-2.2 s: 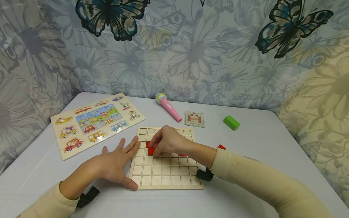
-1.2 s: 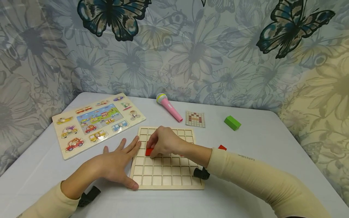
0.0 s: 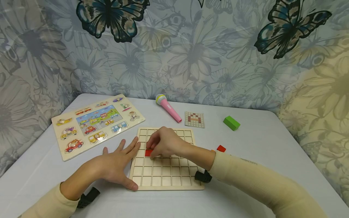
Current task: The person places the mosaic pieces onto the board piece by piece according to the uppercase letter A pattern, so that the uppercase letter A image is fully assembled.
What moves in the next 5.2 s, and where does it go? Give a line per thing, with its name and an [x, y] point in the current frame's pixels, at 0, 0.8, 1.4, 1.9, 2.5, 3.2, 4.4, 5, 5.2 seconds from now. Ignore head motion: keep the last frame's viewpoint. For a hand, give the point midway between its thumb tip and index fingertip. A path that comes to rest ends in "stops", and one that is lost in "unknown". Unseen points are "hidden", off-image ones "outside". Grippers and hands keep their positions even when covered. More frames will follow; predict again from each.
red square mosaic tile: [221, 149] [221, 149] [221, 149] [221, 149] [221, 149] [223, 149] [219, 146] [209, 144] [206, 144]
right hand: [153, 155] [180, 146] [210, 143] [224, 142] [227, 146] [227, 151] [223, 148] [213, 145] [209, 145]

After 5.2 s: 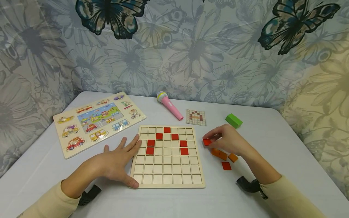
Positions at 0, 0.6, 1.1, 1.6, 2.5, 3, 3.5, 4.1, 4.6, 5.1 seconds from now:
red square mosaic tile: [207, 142] [198, 147] [190, 154] [187, 157] [185, 159] stops
right hand: [211, 143] [202, 149] [196, 155] [193, 159] [191, 161] [193, 160] [197, 159] [211, 159] [223, 162] [231, 167]

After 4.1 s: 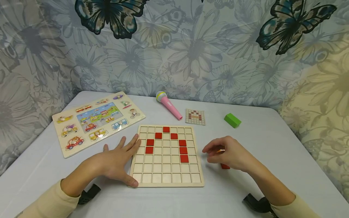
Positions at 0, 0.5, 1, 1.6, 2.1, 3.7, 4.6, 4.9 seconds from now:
red square mosaic tile: [225, 167] [225, 167] [225, 165] [225, 165] [224, 164] [199, 152] [176, 152] [167, 153]
right hand: [210, 158] [222, 161] [230, 166] [232, 167] [231, 167] [204, 154] [182, 155] [173, 156]

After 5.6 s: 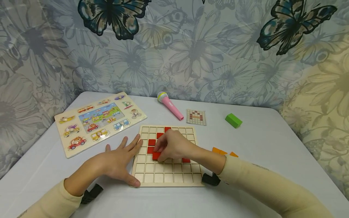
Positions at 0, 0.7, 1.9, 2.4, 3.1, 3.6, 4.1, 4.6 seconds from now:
right hand: [161, 158] [156, 160] [166, 153] [186, 146] [212, 144] [218, 149] [220, 153] [220, 154]

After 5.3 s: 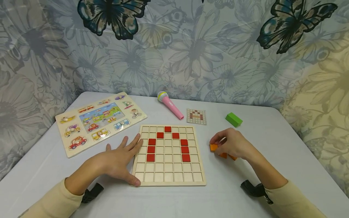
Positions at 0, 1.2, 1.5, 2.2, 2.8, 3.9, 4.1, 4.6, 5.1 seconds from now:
orange square mosaic tile: [214, 147] [194, 145] [189, 145] [174, 146] [165, 148] [160, 150] stops
right hand: [218, 150] [199, 147] [193, 148] [179, 149] [168, 151] [165, 152] stops

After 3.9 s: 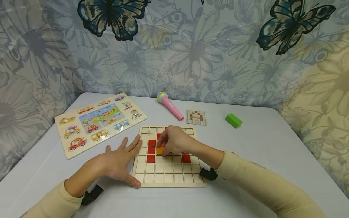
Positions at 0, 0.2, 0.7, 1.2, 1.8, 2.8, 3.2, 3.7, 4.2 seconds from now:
right hand: [165, 153] [165, 153] [165, 153] [165, 152] [173, 149] [211, 146] [221, 150] [227, 153] [229, 157]

